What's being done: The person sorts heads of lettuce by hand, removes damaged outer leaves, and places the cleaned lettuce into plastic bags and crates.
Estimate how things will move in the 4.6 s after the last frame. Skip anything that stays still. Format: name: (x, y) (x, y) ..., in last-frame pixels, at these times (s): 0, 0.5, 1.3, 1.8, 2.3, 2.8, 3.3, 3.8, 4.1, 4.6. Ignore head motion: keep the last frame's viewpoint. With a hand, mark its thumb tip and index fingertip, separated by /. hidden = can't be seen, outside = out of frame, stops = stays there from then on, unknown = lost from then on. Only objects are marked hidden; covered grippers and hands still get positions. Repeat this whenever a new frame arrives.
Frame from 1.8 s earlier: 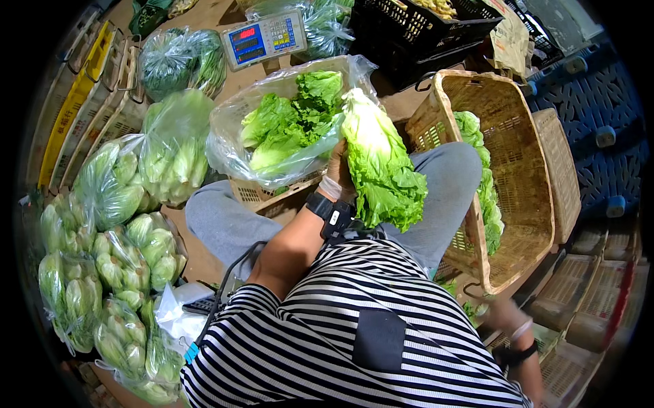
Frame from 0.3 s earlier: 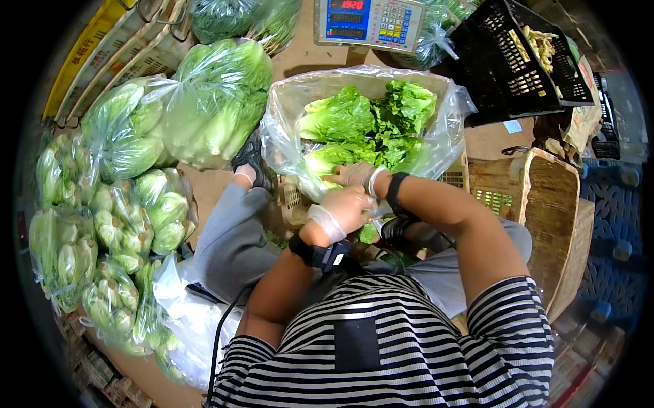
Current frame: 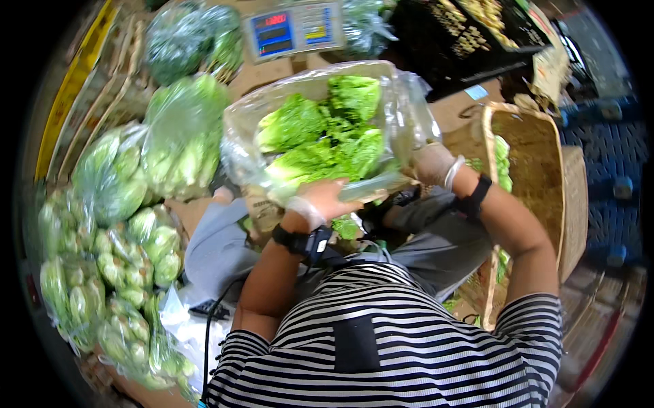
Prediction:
broad leafy lettuce head: hidden (498, 206) (482, 204) (532, 207) (436, 157) (425, 154) (468, 153) (435, 171) (434, 170) (420, 186)
clear plastic bag: (329, 135) (303, 130) stops
dark green lettuce leaf: hidden hidden hidden hidden hidden hidden hidden (576, 230) outside hidden
left hand: (359, 208)/(343, 182) (356, 186)/(353, 160) (373, 187)/(375, 165) (434, 181)/(428, 164) (417, 175)/(451, 161) (410, 193)/(429, 160) (416, 205)/(378, 133) (406, 182)/(414, 164) (403, 170)/(431, 168) (374, 198)/(361, 150)
right hand: (397, 178)/(400, 164) (532, 207)/(524, 205) (503, 196)/(498, 197) (527, 239)/(543, 227) (488, 254)/(499, 230) (468, 224)/(470, 216) (498, 227)/(500, 191) (526, 235)/(528, 225) (539, 356)/(573, 330) (490, 197)/(480, 193)

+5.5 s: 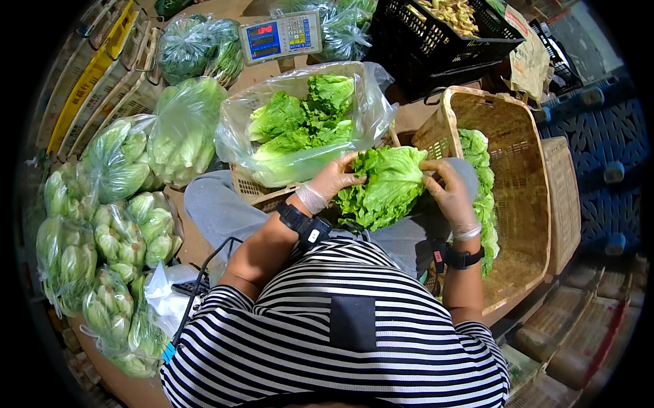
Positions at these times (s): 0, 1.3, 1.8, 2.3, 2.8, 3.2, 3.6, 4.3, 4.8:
broad leafy lettuce head: (384, 186) (288, 103) (343, 142) (351, 159) (341, 175) (347, 150) (348, 145) (344, 138) (344, 138)
long pale lettuce head: hidden hidden hidden hidden hidden hidden hidden (484, 238) (464, 236)
clear plastic bag: (301, 124) (315, 130) (307, 130) (303, 133) (304, 132) (305, 132) (302, 134) (293, 123) (293, 123)
left hand: (366, 179)/(366, 151) (270, 106)/(266, 91) (332, 173)/(353, 153) (362, 128)/(360, 125) (349, 144)/(347, 139) (369, 127)/(365, 114) (348, 174)/(350, 156) (307, 137)/(310, 123) (321, 156)/(325, 142)
right hand: (423, 183)/(425, 170) (353, 157)/(346, 132) (361, 170)/(364, 171) (369, 108)/(380, 101) (374, 105)/(377, 107) (383, 105)/(384, 109) (374, 109)/(374, 111) (507, 206)/(506, 208) (485, 225)/(482, 234)

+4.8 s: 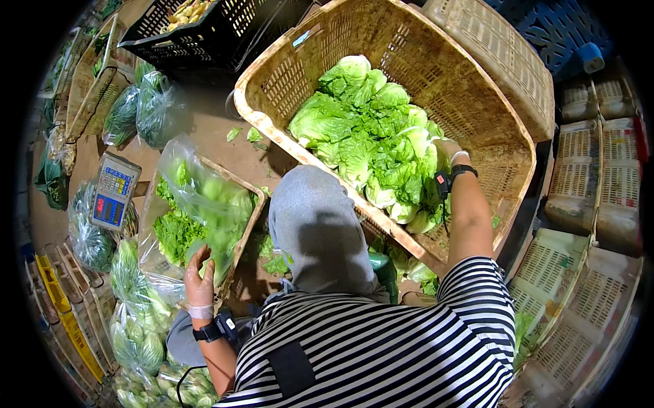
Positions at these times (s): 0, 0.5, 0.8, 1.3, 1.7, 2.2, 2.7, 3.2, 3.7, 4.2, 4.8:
long pale lettuce head: (421, 163) (424, 191) (432, 183) (193, 231) (200, 255) (197, 277) (251, 266) (224, 257) (225, 274) (257, 273) (225, 259)
left hand: (211, 263)/(205, 247) (208, 266)/(201, 251) (237, 274)/(205, 238) (200, 274)/(164, 234) (176, 298)/(167, 252) (192, 298)/(184, 251) (229, 282)/(223, 233) (179, 269)/(190, 237) (185, 290)/(195, 252) (221, 273)/(222, 234) (184, 273)/(187, 240)
right hand: (434, 139)/(439, 147) (440, 197)/(440, 177) (456, 221)/(466, 200) (244, 348)/(220, 352) (222, 318)/(174, 261) (189, 290)/(170, 274) (200, 213)/(201, 194) (247, 294)/(215, 225) (226, 290)/(219, 256) (212, 268)/(202, 250) (254, 286)/(222, 241)

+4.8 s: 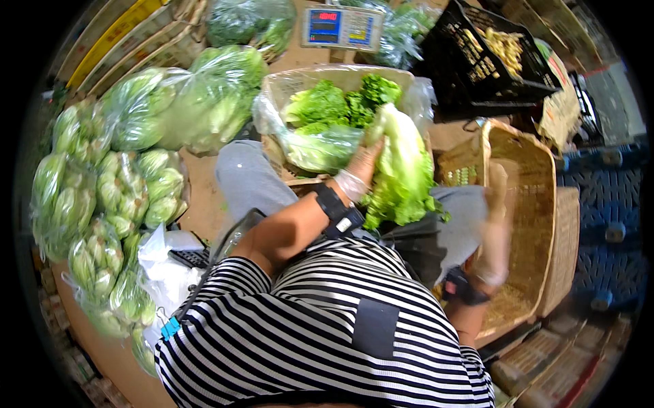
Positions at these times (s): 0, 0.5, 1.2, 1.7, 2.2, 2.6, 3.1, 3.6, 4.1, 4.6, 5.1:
long pale lettuce head: (399, 168) (388, 107) (313, 143) (321, 145) stops
white-stemmed lettuce head: hidden hidden hidden hidden hidden hidden (495, 235) (461, 236) (509, 262) (487, 217) (439, 192)
clear plastic bag: (332, 117) (337, 130) (335, 99) (345, 117) (342, 113) (344, 110) (339, 105) stops
left hand: (384, 136)/(388, 126) (262, 88)/(260, 98) (268, 77)/(272, 63) (233, 71)/(245, 64) (241, 66)/(253, 63) (202, 76)/(218, 68) (222, 58)/(205, 42) (384, 133)/(390, 119) (448, 154)/(447, 143) (466, 232)/(492, 198) (408, 185)/(413, 152)
right hand: (446, 204)/(476, 168) (396, 118)/(402, 90) (297, 118)/(293, 99) (455, 104)/(456, 86) (448, 102)/(472, 78) (441, 53)/(438, 60) (538, 236)/(541, 232) (480, 232)/(474, 242) (526, 281)/(526, 264) (534, 252)/(537, 225) (492, 200)/(495, 173)

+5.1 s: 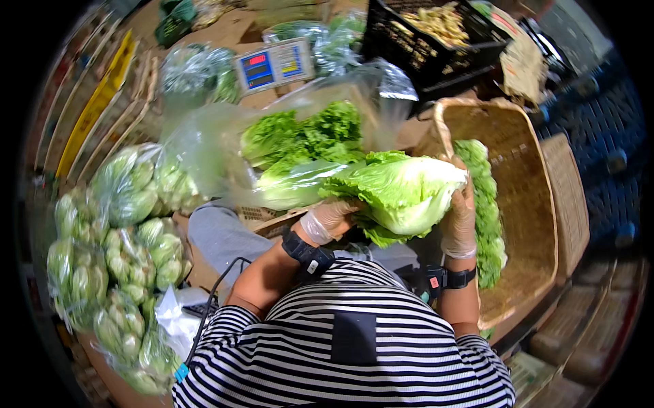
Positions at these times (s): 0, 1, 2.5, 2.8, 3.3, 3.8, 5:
white-stemmed lettuce head: (399, 194) (333, 151) (329, 143) stops
large ruffled lettuce head: hidden hidden (475, 265) (476, 268) (510, 249) (413, 171) (401, 195)
clear plastic bag: (286, 138) (299, 152) (295, 147) stops
left hand: (357, 200)/(360, 165) (319, 153)/(310, 149) (327, 162)/(335, 174) (312, 166)/(319, 175) (345, 167)/(352, 174) (373, 187)/(403, 169) (364, 197)/(385, 179)
right hand: (448, 186)/(448, 156) (377, 170)/(379, 171) (492, 256)/(494, 258) (484, 257)/(493, 253) (532, 279)/(525, 267) (450, 234)/(466, 203) (439, 224)/(440, 216)

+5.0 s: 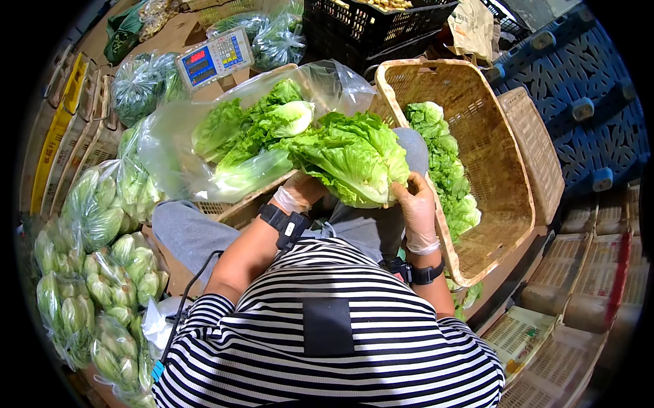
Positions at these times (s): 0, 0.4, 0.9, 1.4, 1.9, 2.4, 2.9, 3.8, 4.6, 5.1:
large ruffled lettuce head: (349, 158) (352, 162) (351, 155) (347, 142) (347, 142) (350, 135) (347, 141) (373, 134) (361, 134) (365, 131)
ruffled lettuce leaf: hidden (399, 153) (438, 132) hidden hidden hidden hidden hidden hidden hidden
left hand: (312, 166)/(332, 146) (313, 165)/(333, 150) (312, 157)/(338, 148) (309, 152)/(329, 146) (309, 149)/(330, 144) (306, 143)/(333, 137) (310, 146)/(333, 144) (326, 135)/(338, 126) (320, 140)/(344, 126) (310, 161)/(285, 95)
right hand: (394, 182)/(396, 173) (398, 189)/(400, 189) (419, 176)/(419, 171) (486, 222)/(490, 208) (441, 178)/(431, 170) (395, 167)/(397, 159) (413, 162)/(411, 154) (414, 162)/(417, 153) (558, 233)/(557, 193) (420, 183)/(408, 142)

